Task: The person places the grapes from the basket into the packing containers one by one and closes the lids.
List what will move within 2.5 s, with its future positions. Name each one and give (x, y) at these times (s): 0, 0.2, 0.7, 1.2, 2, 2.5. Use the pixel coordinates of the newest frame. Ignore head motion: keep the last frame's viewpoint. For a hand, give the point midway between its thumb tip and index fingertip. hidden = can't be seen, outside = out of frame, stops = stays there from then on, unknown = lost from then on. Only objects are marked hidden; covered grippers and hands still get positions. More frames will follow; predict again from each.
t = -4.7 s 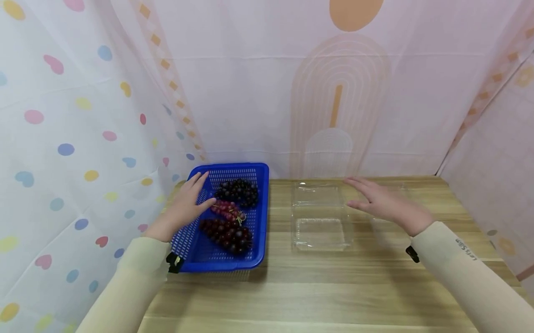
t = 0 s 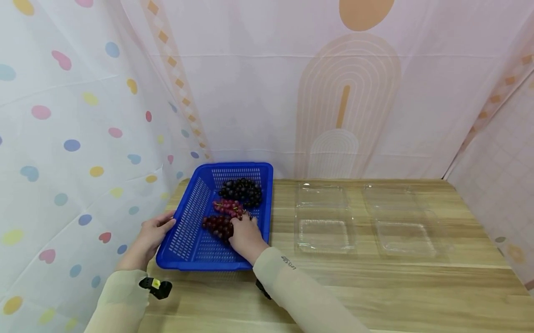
large dark red grape bunch: (228, 231) (228, 231) (227, 231) (228, 229) (229, 225) (231, 211)
right hand: (219, 228) (221, 230) (217, 227) (212, 221) (213, 216) (217, 206)

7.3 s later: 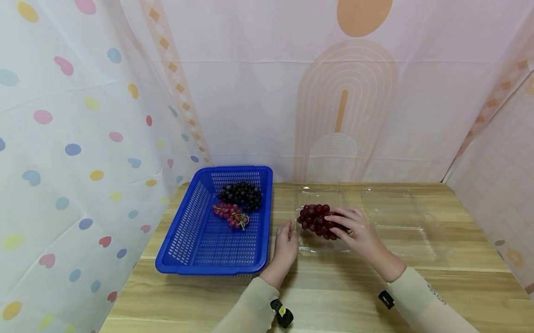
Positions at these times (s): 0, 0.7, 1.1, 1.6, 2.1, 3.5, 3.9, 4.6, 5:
large dark red grape bunch: (322, 222) (322, 229) (321, 233) (322, 235) stops
right hand: (316, 224) (315, 236) (315, 235) (319, 235) (334, 232) (310, 235) (311, 232) (339, 195) (338, 193)

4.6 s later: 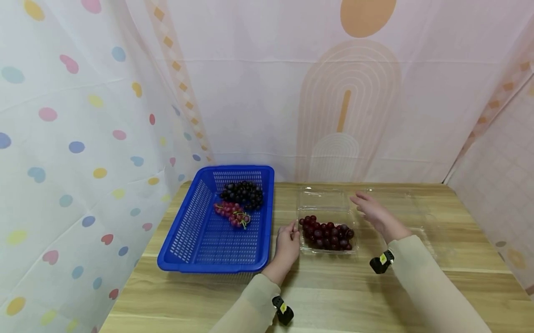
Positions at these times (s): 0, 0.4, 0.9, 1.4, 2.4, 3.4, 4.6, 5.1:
right hand: (340, 195) (339, 193) (339, 190) (341, 183) (343, 179) (346, 206) (344, 241) (341, 249)

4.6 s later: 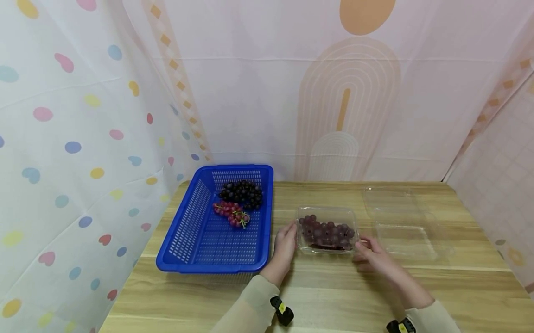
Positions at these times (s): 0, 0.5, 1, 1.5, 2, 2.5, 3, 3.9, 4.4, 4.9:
left hand: (282, 222) (283, 223) (283, 224) (283, 224) (283, 224) (283, 223) (283, 224) (286, 241) (291, 243) (291, 243)
right hand: (344, 240) (341, 248) (340, 248) (341, 247) (347, 248) (350, 218) (343, 216) stops

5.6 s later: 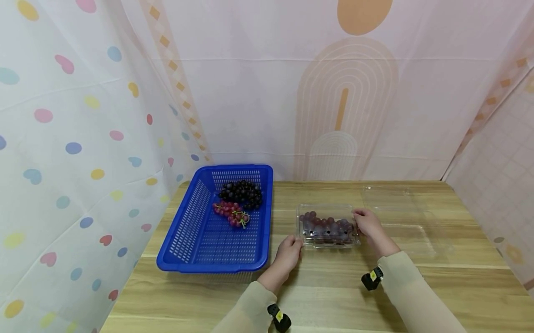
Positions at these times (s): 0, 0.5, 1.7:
left hand: (290, 242) (291, 240) (304, 249)

